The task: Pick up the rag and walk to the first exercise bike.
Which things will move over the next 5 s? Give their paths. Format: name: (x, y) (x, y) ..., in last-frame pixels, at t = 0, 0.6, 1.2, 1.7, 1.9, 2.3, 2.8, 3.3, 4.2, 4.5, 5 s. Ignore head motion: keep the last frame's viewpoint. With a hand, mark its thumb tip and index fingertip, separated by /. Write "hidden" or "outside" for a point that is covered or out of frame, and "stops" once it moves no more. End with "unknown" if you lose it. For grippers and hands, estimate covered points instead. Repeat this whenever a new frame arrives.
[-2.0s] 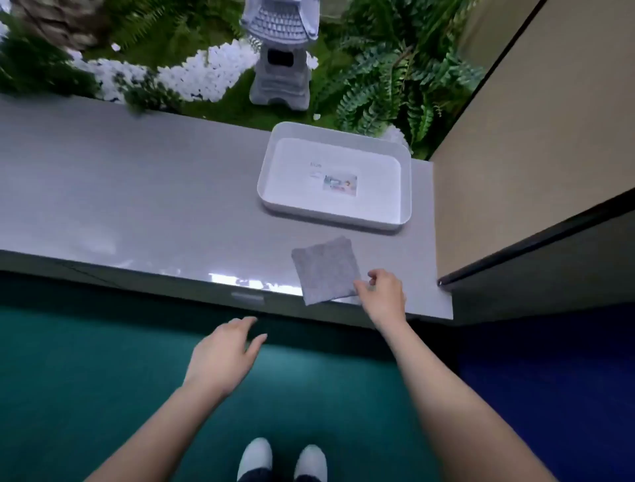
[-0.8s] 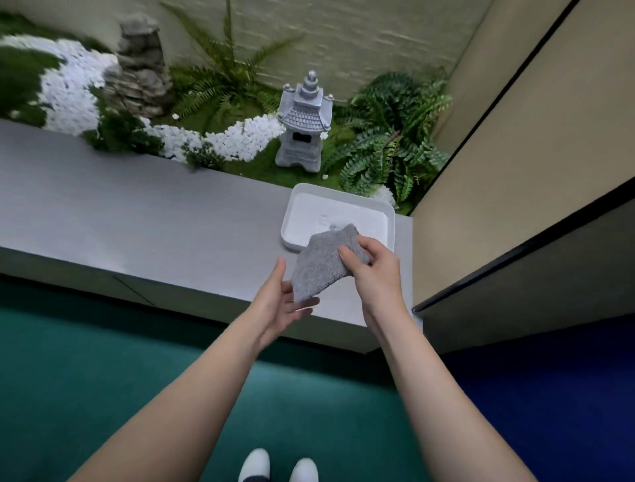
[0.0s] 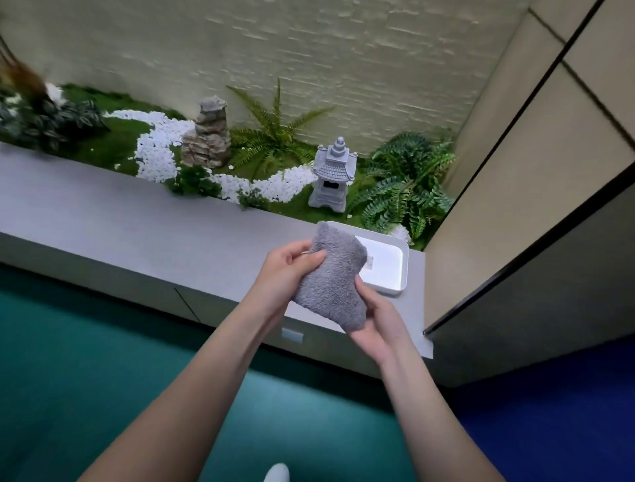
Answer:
gray rag: (332, 277) (348, 373) outside outside outside outside hidden hidden hidden hidden hidden
left hand: (325, 254)/(331, 246) (331, 379)/(332, 373) outside outside outside unknown
right hand: (352, 276)/(332, 269) (364, 351)/(364, 334) outside outside outside unknown

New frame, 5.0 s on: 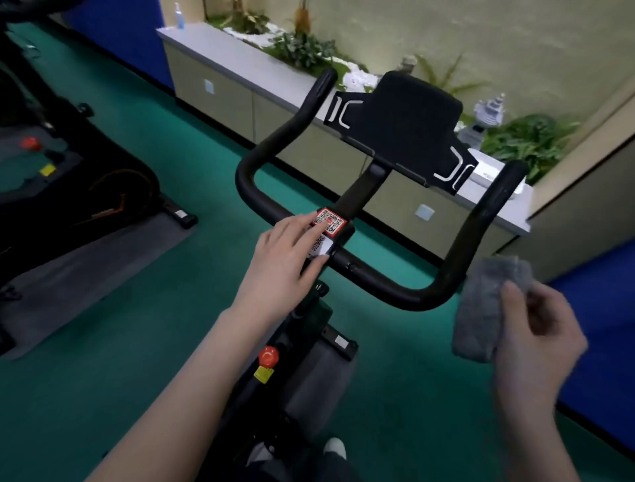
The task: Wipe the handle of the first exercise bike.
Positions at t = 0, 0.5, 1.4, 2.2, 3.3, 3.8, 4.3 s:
gray rag: (486, 308) (345, 240) (362, 266) (395, 273) (315, 299) (369, 327) (419, 340)
left hand: (324, 255)/(321, 221) (322, 252)/(323, 220) (323, 251)/(323, 221) (325, 250)/(323, 221) (323, 251)/(324, 221) (324, 251)/(326, 224) (371, 283)/(365, 258)
right hand: (512, 283)/(507, 278) (341, 243)/(350, 233) (353, 244)/(347, 244) (396, 248)/(388, 240) (326, 280)/(330, 270) (376, 312)/(379, 304) (437, 333)/(444, 325)

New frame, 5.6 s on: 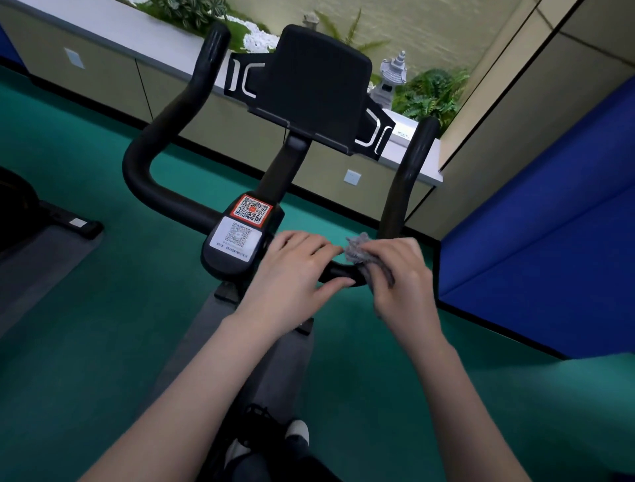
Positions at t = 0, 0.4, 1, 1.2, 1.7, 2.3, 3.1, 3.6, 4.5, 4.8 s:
gray rag: (363, 254) (394, 265) (387, 236) (393, 206) (371, 203) (369, 216) (397, 254) (408, 241) (410, 213) (436, 181)
left hand: (352, 277)/(335, 250) (371, 278)/(357, 266) (375, 276)/(361, 261) (376, 275)/(362, 260) (376, 276)/(363, 262) (376, 278)/(362, 262) (379, 276)/(364, 265) (380, 276)/(364, 266) (404, 235)/(387, 210) (404, 236)/(385, 210)
right hand: (372, 261)/(363, 248) (401, 271)/(404, 253) (395, 239)/(388, 229) (400, 208)/(393, 198) (378, 197)/(365, 198) (372, 212)/(361, 212) (403, 242)/(405, 232) (409, 234)/(420, 221) (410, 213)/(408, 198) (440, 176)/(447, 163)

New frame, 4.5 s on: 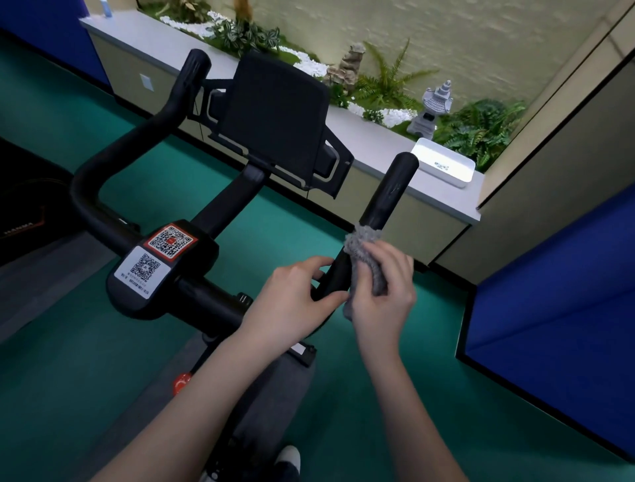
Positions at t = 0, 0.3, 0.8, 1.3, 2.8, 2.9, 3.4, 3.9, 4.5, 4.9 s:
gray rag: (364, 263) (406, 228) (383, 249) (361, 224) (349, 209) (360, 186) (379, 219) (364, 278) (388, 246) (385, 243)
left hand: (349, 290)/(339, 257) (349, 291)/(337, 256) (349, 291)/(340, 256) (348, 296)/(343, 253) (351, 288)/(341, 250) (352, 290)/(341, 251) (358, 292)/(348, 246) (362, 267)/(359, 224) (360, 268)/(358, 229) (368, 243)/(365, 210)
right hand: (365, 263)/(362, 246) (411, 223)/(420, 209) (390, 239)/(400, 227) (365, 224)/(357, 213) (355, 209)/(347, 199) (371, 185)/(363, 176) (394, 218)/(386, 205) (361, 260)/(359, 253) (391, 218)/(389, 211) (393, 229)/(397, 218)

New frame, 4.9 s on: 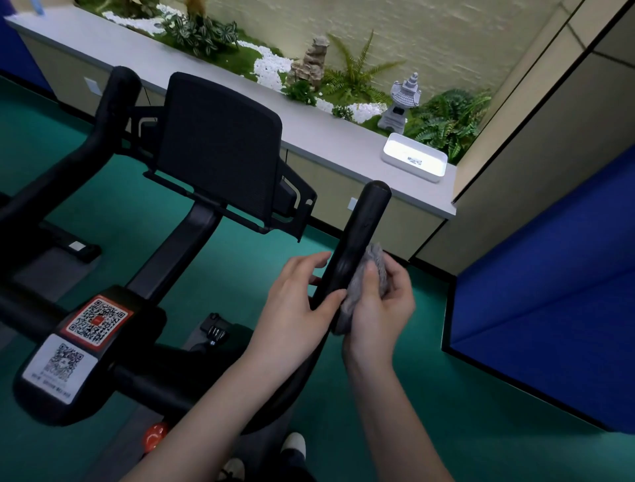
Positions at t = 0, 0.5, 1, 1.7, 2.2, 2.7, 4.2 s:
gray rag: (361, 283) (362, 237) (407, 182) (381, 175) (333, 233) (385, 154) (364, 304)
right hand: (369, 266)/(372, 255) (359, 245)/(358, 227) (393, 178)/(405, 158) (363, 170)/(361, 165) (324, 232)/(326, 233) (371, 149)/(362, 144) (360, 293)/(359, 282)

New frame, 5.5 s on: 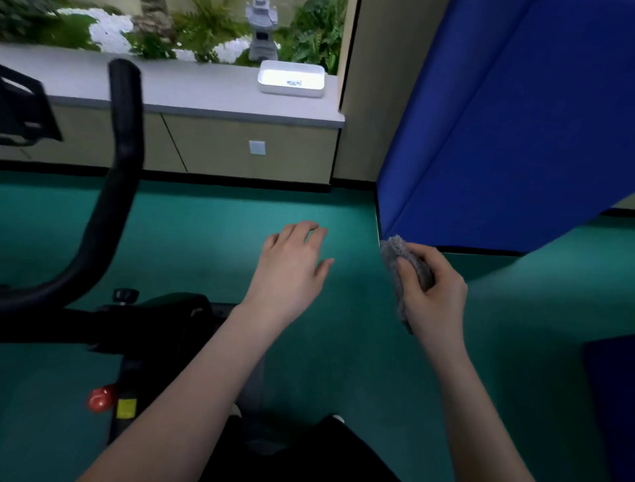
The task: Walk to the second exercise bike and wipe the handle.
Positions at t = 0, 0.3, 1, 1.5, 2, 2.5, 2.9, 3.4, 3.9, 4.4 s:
gray rag: (405, 275) (486, 312) (427, 225) (394, 144) (389, 90) (318, 54) (258, 27) (185, 10) (109, 4) (10, 14)
left hand: (331, 257)/(324, 225) (384, 294)/(370, 263) (335, 265)/(322, 254) (323, 178)/(309, 169) (328, 125)/(310, 124) (278, 96)/(261, 98) (220, 81)/(204, 86) (159, 59)/(139, 65) (106, 58)/(83, 66) (11, 67)/outside
right hand: (400, 262)/(398, 249) (481, 298)/(479, 286) (422, 216)/(420, 208) (388, 139)/(386, 131) (383, 86)/(380, 78) (312, 52)/(308, 44) (251, 28)/(246, 16) (177, 10)/(171, 6) (99, 2)/outside outside

